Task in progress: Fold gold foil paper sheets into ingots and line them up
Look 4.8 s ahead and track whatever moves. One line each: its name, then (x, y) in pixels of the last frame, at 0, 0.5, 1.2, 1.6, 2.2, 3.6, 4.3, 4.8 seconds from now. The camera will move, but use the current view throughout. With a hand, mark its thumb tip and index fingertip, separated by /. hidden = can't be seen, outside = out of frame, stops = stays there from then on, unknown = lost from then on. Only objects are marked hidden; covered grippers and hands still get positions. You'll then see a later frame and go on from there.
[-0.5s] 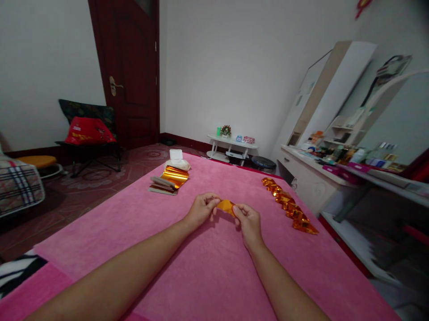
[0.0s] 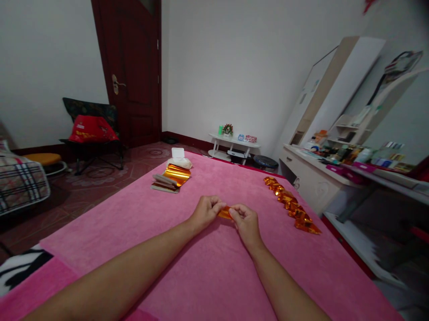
left hand: (226, 203)/(221, 212) (225, 205)/(224, 204) (224, 212)/(227, 205) (221, 210)/(226, 203) (220, 208)/(227, 203) (222, 205)/(217, 212) stops
right hand: (230, 209)/(229, 214) (237, 207)/(239, 208) (232, 210)/(234, 208) (228, 214)/(228, 203) (233, 213)/(226, 202) (236, 211)/(236, 215) stops

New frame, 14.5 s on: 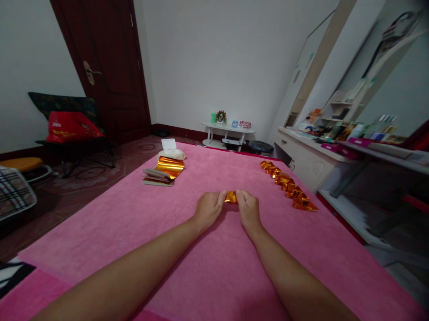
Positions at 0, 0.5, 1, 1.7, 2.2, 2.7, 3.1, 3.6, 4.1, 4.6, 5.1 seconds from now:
gold foil ingot: (231, 197) (230, 197) (259, 186) (302, 211) stops
left hand: (222, 189)/(221, 204) (225, 190)/(223, 206) (225, 191)/(222, 203) (228, 195)/(221, 206) (230, 196)/(222, 207) (223, 192)/(225, 199) (225, 196)/(223, 204) (227, 198)/(224, 204) (227, 199)/(225, 205) (229, 199)/(226, 206) (243, 197)/(240, 204)
right hand: (237, 192)/(237, 204) (238, 190)/(239, 202) (275, 190)/(271, 194) (322, 216)/(318, 215) (318, 210)/(323, 205) (222, 194)/(217, 191) (288, 194)/(285, 182) (293, 196)/(289, 192) (307, 192)/(307, 190) (307, 204)/(309, 204) (313, 207)/(312, 204)

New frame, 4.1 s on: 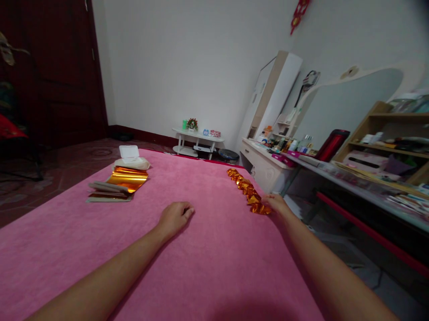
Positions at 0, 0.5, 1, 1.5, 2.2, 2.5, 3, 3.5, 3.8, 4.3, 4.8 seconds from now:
gold foil ingot: (260, 210) (260, 210) (260, 210) (246, 203) (222, 168) stops
gold foil ingot: (258, 207) (258, 207) (258, 207) (258, 207) (258, 207) (258, 207) (253, 206) (253, 210) (251, 210) (236, 190) (230, 198)
left hand: (193, 209)/(191, 215) (196, 209)/(193, 216) (209, 205)/(207, 212) stops
right hand: (262, 195)/(262, 194) (261, 206)/(263, 205) (265, 207)/(264, 205) (252, 200)/(255, 203) (227, 166)/(230, 164) (236, 167)/(236, 165) (257, 199)/(258, 194) (263, 205)/(260, 215) (256, 211)/(254, 205) (246, 195)/(243, 195) (242, 201)/(241, 198)

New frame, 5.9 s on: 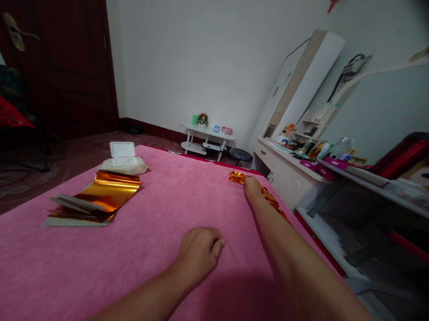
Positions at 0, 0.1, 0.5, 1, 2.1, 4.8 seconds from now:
right hand: (243, 183)/(246, 179) (246, 182)/(248, 179) (258, 189)/(254, 189) unknown

